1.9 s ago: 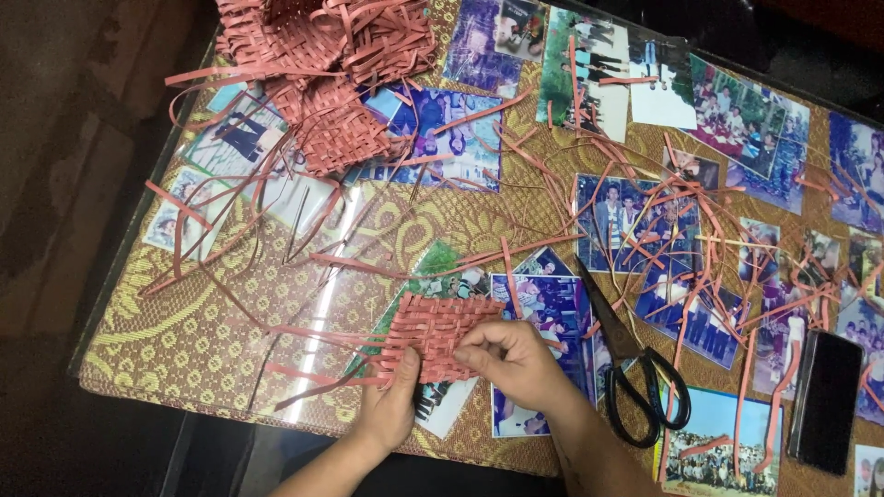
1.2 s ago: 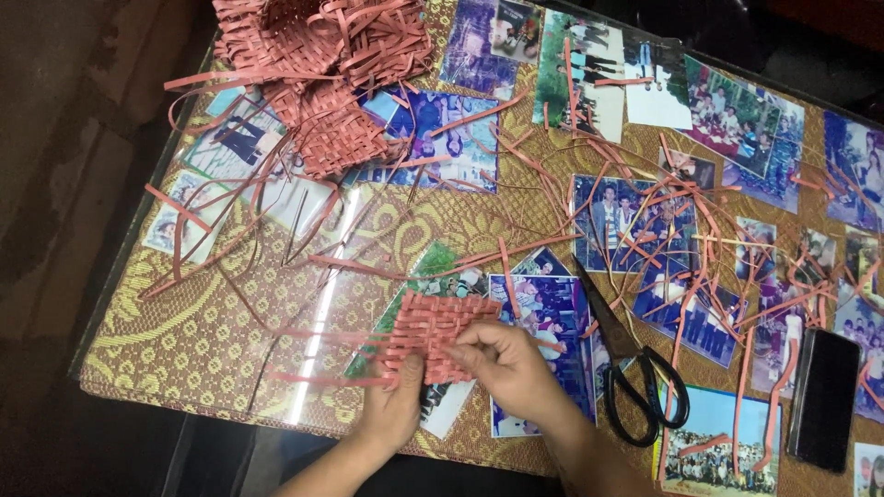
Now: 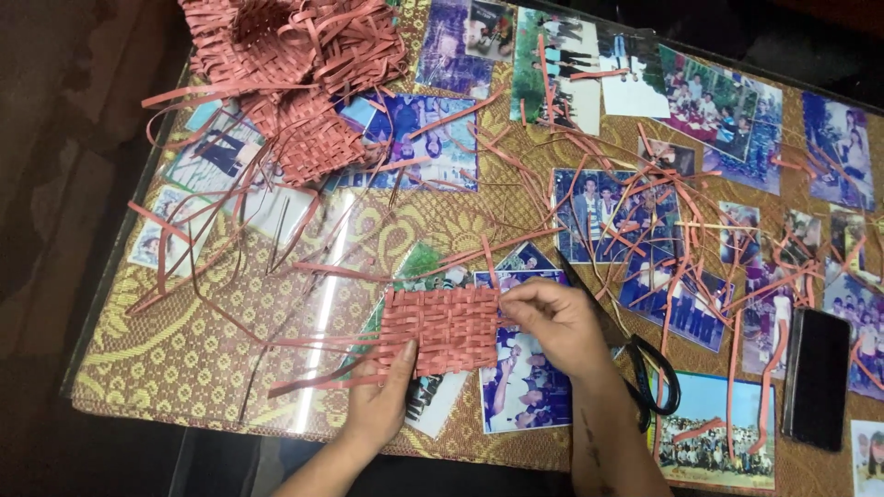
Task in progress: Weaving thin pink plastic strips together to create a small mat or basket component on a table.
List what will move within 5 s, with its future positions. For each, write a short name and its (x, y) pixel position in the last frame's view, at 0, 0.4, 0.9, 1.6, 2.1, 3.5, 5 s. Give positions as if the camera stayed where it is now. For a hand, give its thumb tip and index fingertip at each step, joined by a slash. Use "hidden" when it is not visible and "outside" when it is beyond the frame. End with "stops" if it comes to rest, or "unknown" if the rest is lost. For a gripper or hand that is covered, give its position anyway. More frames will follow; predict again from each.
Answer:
small pink woven mat: (439, 331) (431, 327) (433, 333) (448, 342) (457, 344) (466, 337) (459, 326)
left hand: (412, 349)/(436, 358) (393, 337)/(397, 380) (399, 353)/(429, 377) (415, 361)/(424, 352) (430, 364)/(421, 400) (441, 367)/(447, 367) (436, 368)/(426, 346)
right hand: (507, 306)/(498, 301) (451, 354)/(444, 333) (440, 353)/(442, 343) (444, 362)/(461, 368) (454, 360)/(478, 370) (459, 353)/(472, 361) (470, 372)/(466, 335)

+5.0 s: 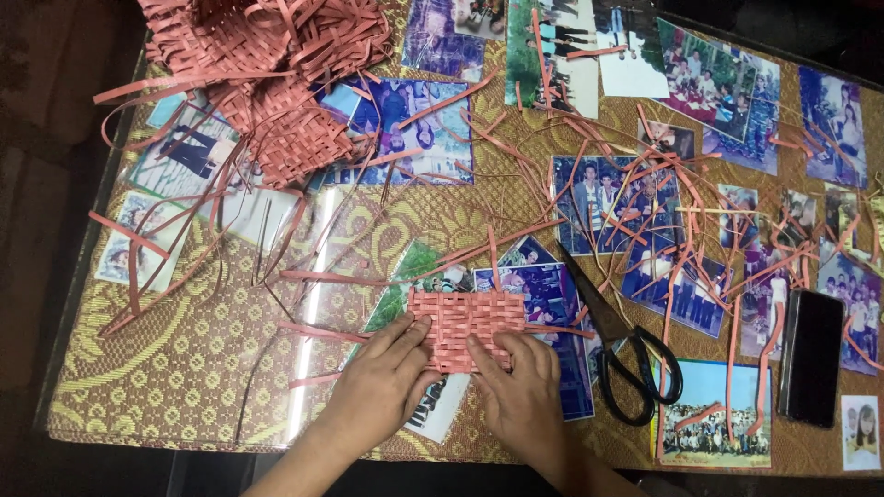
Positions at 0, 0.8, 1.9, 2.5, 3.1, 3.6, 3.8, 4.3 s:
small pink woven mat: (464, 330) (461, 337) (462, 335) (459, 337) (452, 343) (459, 358) (463, 356) (464, 363)
left hand: (443, 377)/(431, 354) (446, 384)/(455, 339) (454, 380)/(439, 355) (454, 389)/(433, 346) (462, 398)/(451, 379) (467, 404)/(455, 396) (468, 397)/(457, 387) (468, 395)/(456, 388)
right hand: (477, 376)/(472, 339) (479, 385)/(479, 346) (482, 378)/(464, 343) (485, 377)/(445, 347) (551, 374)/(550, 341) (540, 370)/(549, 358) (549, 368)/(560, 370) (543, 387)/(552, 381)

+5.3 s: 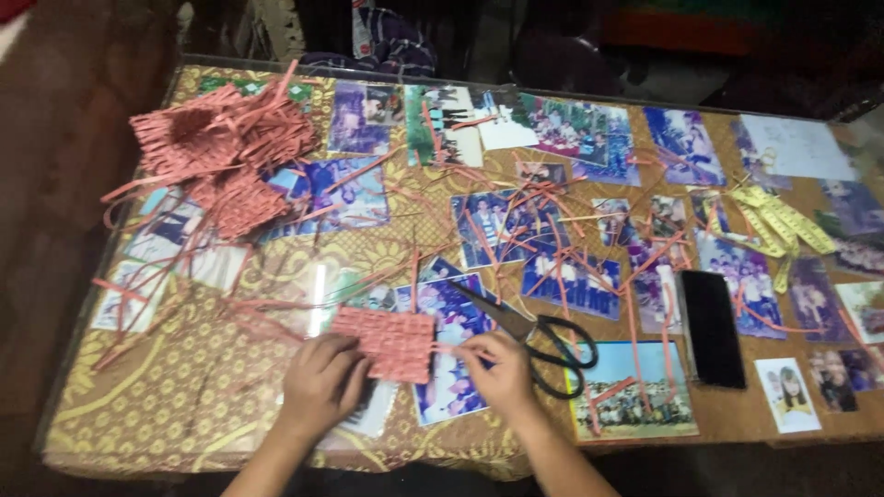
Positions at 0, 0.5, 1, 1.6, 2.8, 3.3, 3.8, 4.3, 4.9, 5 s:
small pink woven mat: (383, 344) (315, 317) (304, 290) (303, 287) (310, 292) (313, 293) (316, 286) (320, 297) (344, 303) (344, 305)
left hand: (368, 361)/(360, 356) (404, 428)/(393, 381) (333, 294)/(345, 303) (323, 285)/(314, 274) (339, 291)/(336, 294) (340, 305)/(338, 347) (322, 290)/(337, 279) (341, 319)/(331, 361) stops
right hand: (456, 352)/(459, 351) (410, 290)/(412, 291) (412, 298)/(407, 281) (403, 298)/(402, 283) (393, 298)/(386, 298) (375, 315)/(370, 305) (380, 305)/(372, 305) (380, 306)/(374, 310) (386, 306)/(392, 316) (386, 306)/(393, 317)

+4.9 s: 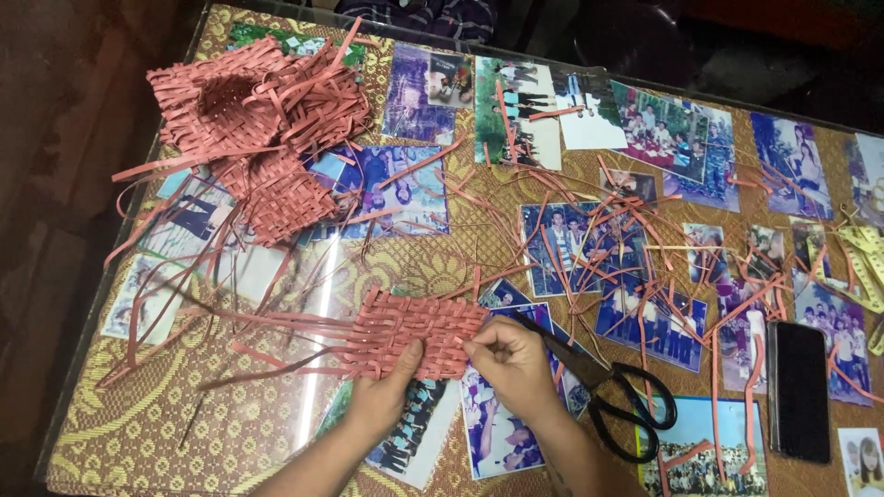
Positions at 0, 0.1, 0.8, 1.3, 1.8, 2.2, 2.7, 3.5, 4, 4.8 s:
small pink woven mat: (414, 335) (414, 337) (417, 353) (414, 356) (417, 347) (405, 330) (412, 339) (427, 341) (416, 340) (412, 349)
left hand: (412, 348)/(394, 399) (411, 348)/(390, 399) (422, 364)/(398, 412) (425, 365)/(401, 412) (427, 357)/(440, 366) (406, 339)/(416, 364) (416, 352)/(389, 403) (439, 418)/(437, 431) (428, 361)/(430, 341) (396, 358)/(409, 353)
right hand: (467, 346)/(476, 362) (467, 347)/(478, 364) (467, 354)/(477, 369) (469, 356)/(474, 367) (463, 358)/(467, 363) (479, 349)/(476, 339) (474, 354)/(475, 363) (480, 343)/(479, 356) (468, 355)/(465, 343) (462, 347)/(457, 339)

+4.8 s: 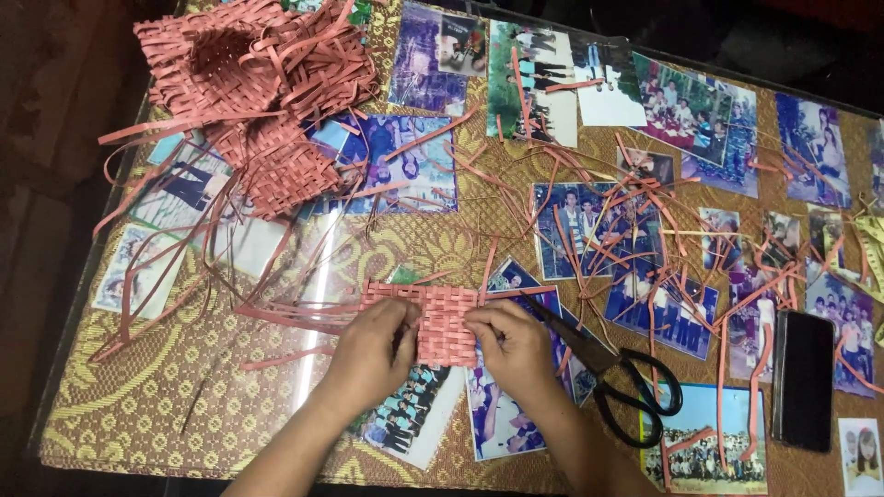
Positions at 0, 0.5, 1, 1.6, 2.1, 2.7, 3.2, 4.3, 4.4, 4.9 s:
small pink woven mat: (420, 324) (412, 323) (401, 326) (401, 328) (397, 333) (398, 330) (395, 332) (399, 335) (398, 334) (385, 337)
left hand: (404, 333)/(417, 328) (410, 339)/(419, 323) (421, 337)/(423, 314) (417, 344)/(411, 327) (411, 346)/(411, 328) (413, 338)/(410, 338) (404, 338)/(405, 329) (395, 338)/(395, 326) (392, 344)/(392, 343) (392, 368)/(389, 346)
right hand: (472, 324)/(467, 315) (463, 329)/(462, 321) (457, 338)/(454, 332) (470, 342)/(443, 332) (460, 345)/(442, 342) (469, 368)/(464, 332) (477, 369)/(454, 335) (465, 366)/(453, 338) (463, 365)/(455, 336) (426, 354)/(428, 332)

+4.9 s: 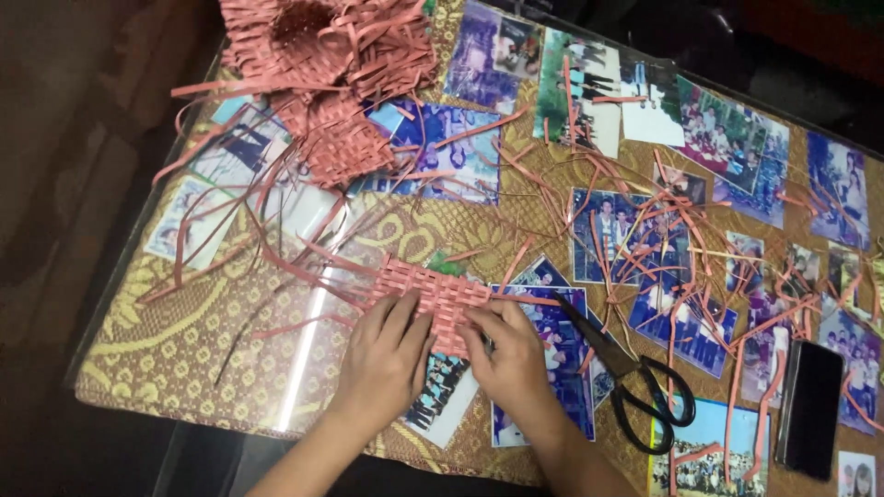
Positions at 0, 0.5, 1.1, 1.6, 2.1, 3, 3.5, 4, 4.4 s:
small pink woven mat: (425, 306) (438, 317) (433, 315) (430, 316) (429, 317) (430, 321) (457, 291) (461, 305) (446, 289)
left hand: (430, 336)/(430, 314) (437, 347)/(442, 318) (436, 379)/(437, 373) (435, 362)/(435, 350) (435, 346)/(433, 330) (435, 345)/(433, 332) (455, 365)/(445, 360) (468, 316)/(442, 292) (451, 305)/(442, 283)
right hand: (461, 327)/(465, 307) (467, 340)/(482, 342) (483, 334)/(490, 339) (479, 334)/(476, 333) (475, 332)/(476, 328) (478, 348)/(481, 355) (500, 326)/(505, 326) (503, 332)/(508, 331) (533, 324)/(537, 328)

